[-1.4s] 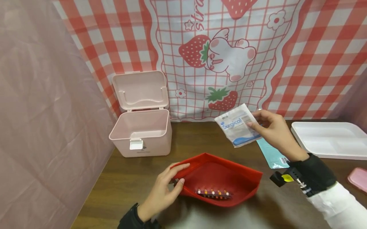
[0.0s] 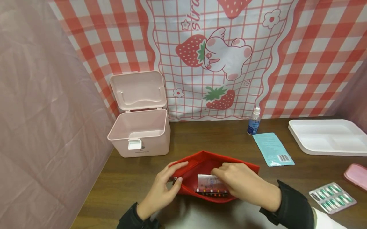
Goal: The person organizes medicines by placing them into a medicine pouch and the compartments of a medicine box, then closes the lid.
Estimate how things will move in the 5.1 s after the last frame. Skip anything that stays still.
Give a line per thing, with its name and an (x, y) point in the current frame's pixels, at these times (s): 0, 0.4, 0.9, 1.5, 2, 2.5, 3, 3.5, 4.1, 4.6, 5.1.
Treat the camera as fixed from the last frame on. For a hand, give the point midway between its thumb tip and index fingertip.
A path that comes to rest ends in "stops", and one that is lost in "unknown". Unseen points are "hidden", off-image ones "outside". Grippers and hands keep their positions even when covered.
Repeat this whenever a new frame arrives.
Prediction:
red zippered pouch: (206, 170) (207, 170) (209, 169) (208, 168) (213, 175) stops
right hand: (222, 178) (222, 177) (221, 175) (218, 170) (229, 157) (256, 140) (271, 146) (275, 151) (280, 152) (285, 152) (286, 147)

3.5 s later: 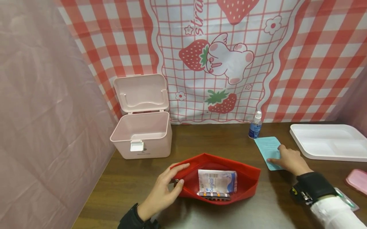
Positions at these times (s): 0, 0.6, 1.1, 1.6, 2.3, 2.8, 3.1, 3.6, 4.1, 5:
teal sachet: (270, 153) (273, 153) (276, 153) (276, 153) (269, 140) (246, 129) (226, 144) (213, 176) (209, 185) (208, 184)
right hand: (277, 155) (282, 156) (286, 155) (288, 151) (281, 141) (261, 136) (242, 149) (230, 174) (225, 181) (219, 177)

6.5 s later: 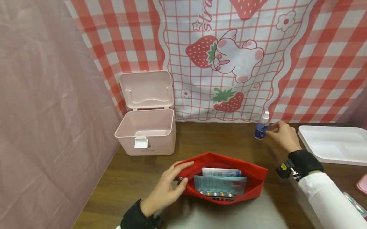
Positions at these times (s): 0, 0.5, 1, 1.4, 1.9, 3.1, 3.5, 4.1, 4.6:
small blue spray bottle: (262, 126) (262, 126) (263, 127) (266, 127) (262, 122) (228, 177) (229, 186) (218, 186) (216, 188)
right hand: (271, 129) (267, 125) (266, 125) (268, 125) (264, 122) (227, 176) (230, 188) (226, 189) (222, 189)

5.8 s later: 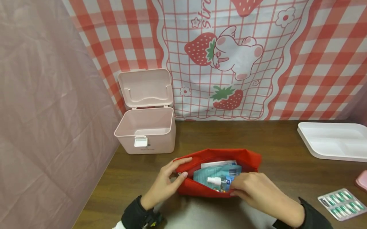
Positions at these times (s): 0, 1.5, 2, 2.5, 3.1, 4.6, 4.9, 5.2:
red zippered pouch: (218, 173) (223, 167) (223, 166) (223, 164) (223, 165) (226, 170) (223, 168) (218, 174)
left hand: (193, 166) (200, 168) (192, 160) (192, 164) (193, 165) (199, 174) stops
right hand: (233, 193) (209, 186) (208, 185) (196, 188) (199, 186) (205, 184) (208, 182) (223, 178)

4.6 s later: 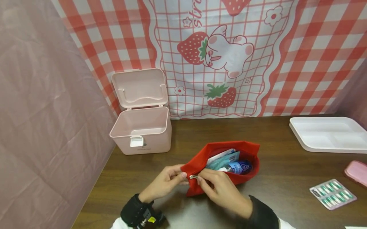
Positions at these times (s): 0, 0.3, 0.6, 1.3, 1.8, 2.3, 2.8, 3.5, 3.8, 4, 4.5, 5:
red zippered pouch: (221, 165) (218, 164) (213, 170) (214, 173) (213, 176) (210, 177) (206, 183) (203, 182) (203, 184) (203, 184) (194, 177) (170, 144)
left hand: (194, 171) (193, 172) (192, 173) (188, 175) (181, 177) (176, 176) (184, 175) (176, 180) (180, 183) (183, 185) (176, 179) (152, 151)
right hand: (201, 181) (204, 178) (218, 174) (249, 167) (258, 161) (258, 163) (251, 171) (255, 182) (241, 182) (231, 186) (216, 175) (199, 144)

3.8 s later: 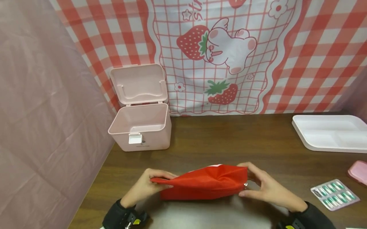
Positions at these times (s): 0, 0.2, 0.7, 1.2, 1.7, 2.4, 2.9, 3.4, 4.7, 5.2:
red zippered pouch: (202, 183) (202, 183) (193, 176) (169, 143) (143, 110) (131, 105) (136, 114) (133, 121) hidden (148, 125)
left hand: (178, 182) (182, 184) (174, 177) (151, 149) (123, 113) (112, 104) (117, 110) (118, 114) unknown
right hand: (240, 182) (230, 185) (215, 174) (198, 142) (173, 115) (160, 114) (163, 120) (165, 120) stops

